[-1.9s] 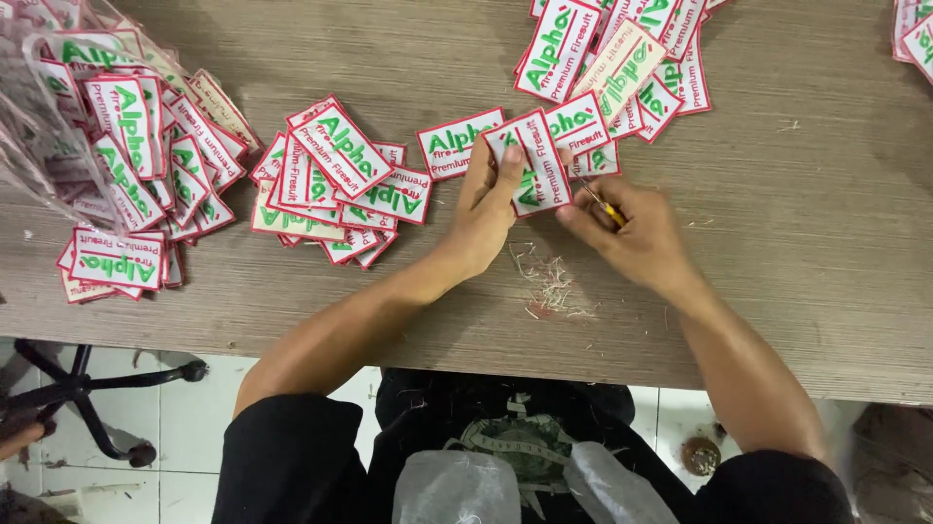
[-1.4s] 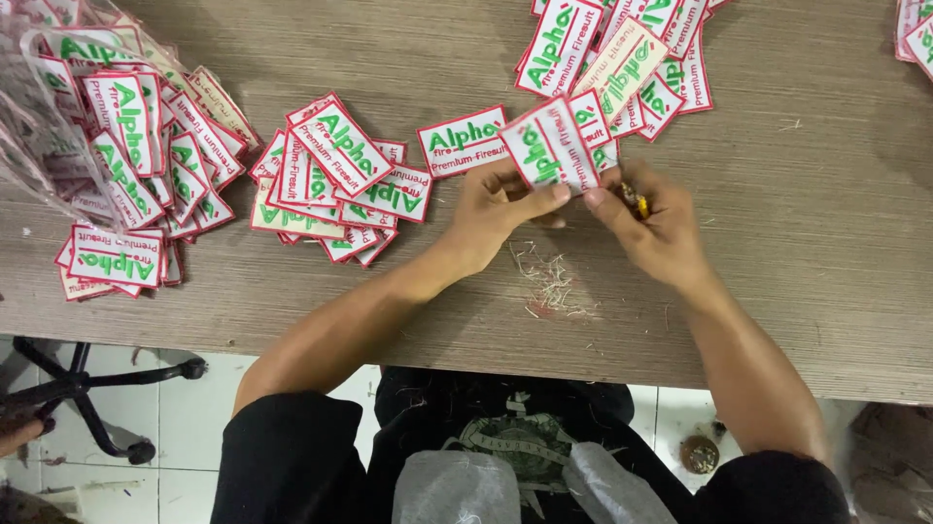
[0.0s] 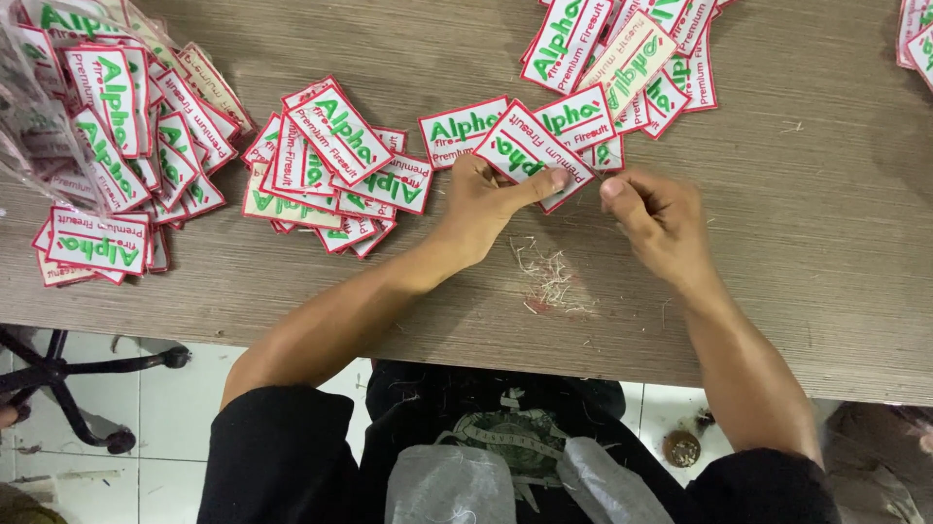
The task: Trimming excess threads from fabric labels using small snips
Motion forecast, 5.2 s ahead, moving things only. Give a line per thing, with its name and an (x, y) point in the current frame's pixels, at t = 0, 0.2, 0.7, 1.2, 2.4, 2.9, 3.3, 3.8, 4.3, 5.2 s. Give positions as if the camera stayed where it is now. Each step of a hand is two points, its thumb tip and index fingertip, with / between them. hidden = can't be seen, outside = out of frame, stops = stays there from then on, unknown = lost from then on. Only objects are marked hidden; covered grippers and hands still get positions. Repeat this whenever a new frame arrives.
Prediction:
red-bordered Alpha fabric label: (535, 157) (537, 159) (536, 161) (547, 175) (576, 211) (577, 218) (577, 220) (563, 194) (556, 187) (560, 203)
yellow-handled thread snips: (618, 178) (619, 180) (617, 177) (629, 187) hidden hidden hidden (638, 194) (608, 191) (650, 165)
left hand: (564, 179)/(550, 170) (564, 180)/(548, 175) (570, 181)/(553, 174) (570, 177)/(556, 159) (574, 181)/(568, 186) (585, 185)/(572, 192) (583, 187)/(571, 189) (575, 186)/(561, 159) (583, 190)/(569, 166) (576, 217)/(560, 179)
right hand: (607, 178)/(601, 210) (607, 178)/(603, 212) (611, 173)/(603, 204) (591, 182)/(595, 184) (601, 180)/(605, 220) (597, 180)/(600, 224) (603, 183)/(597, 213) (598, 202)/(605, 202) (608, 190)/(608, 217) (635, 172)/(625, 186)

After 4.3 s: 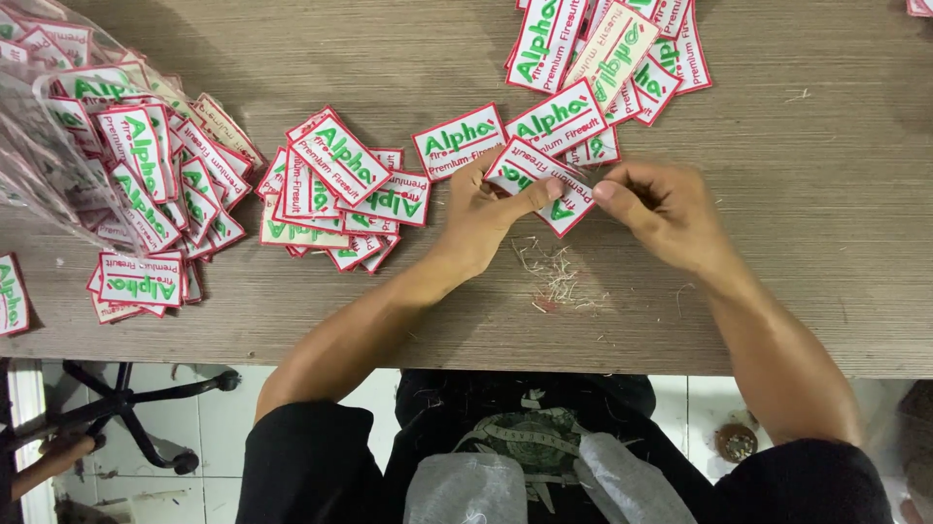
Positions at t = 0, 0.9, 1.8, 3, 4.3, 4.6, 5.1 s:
red-bordered Alpha fabric label: (542, 186) (551, 200) (557, 239) (595, 172) (581, 190) (575, 181) (571, 181)
yellow-handled thread snips: (598, 183) (637, 153) (622, 200) (686, 143) (684, 154) (670, 159) (678, 150)
left hand: (568, 186)/(554, 164) (567, 213)/(550, 177) (568, 203)/(570, 201) (579, 217)/(584, 196) (539, 176)/(514, 113) (533, 171)/(504, 116) (535, 176)/(513, 124)
right hand: (597, 183)/(602, 210) (622, 161)/(616, 177) (603, 195)/(612, 216) (651, 140)/(653, 160) (645, 155)/(624, 152) (624, 178)/(629, 153) (615, 173)/(629, 146)

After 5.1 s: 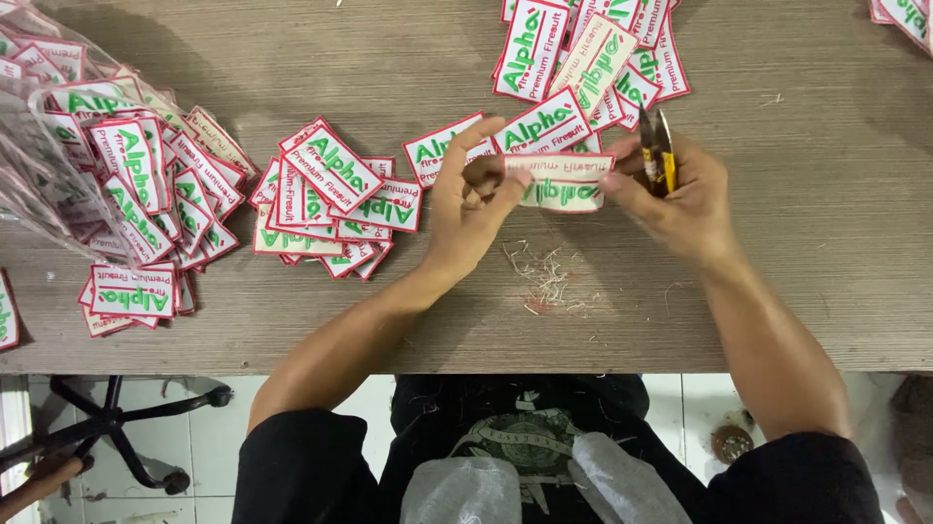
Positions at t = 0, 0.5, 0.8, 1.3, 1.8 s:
red-bordered Alpha fabric label: (558, 183) (532, 197) (531, 192) (535, 205) (529, 200)
yellow-handled thread snips: (659, 151) (619, 175) (617, 175) (616, 177) (616, 203)
left hand: (523, 179)/(501, 129) (545, 193)/(548, 162) (537, 196)/(534, 162) (550, 203)/(553, 173) (543, 201)/(548, 173)
right hand: (600, 175)/(613, 148) (602, 189)/(611, 162) (602, 177)/(620, 159) (603, 175)/(615, 163) (592, 210)/(617, 194)

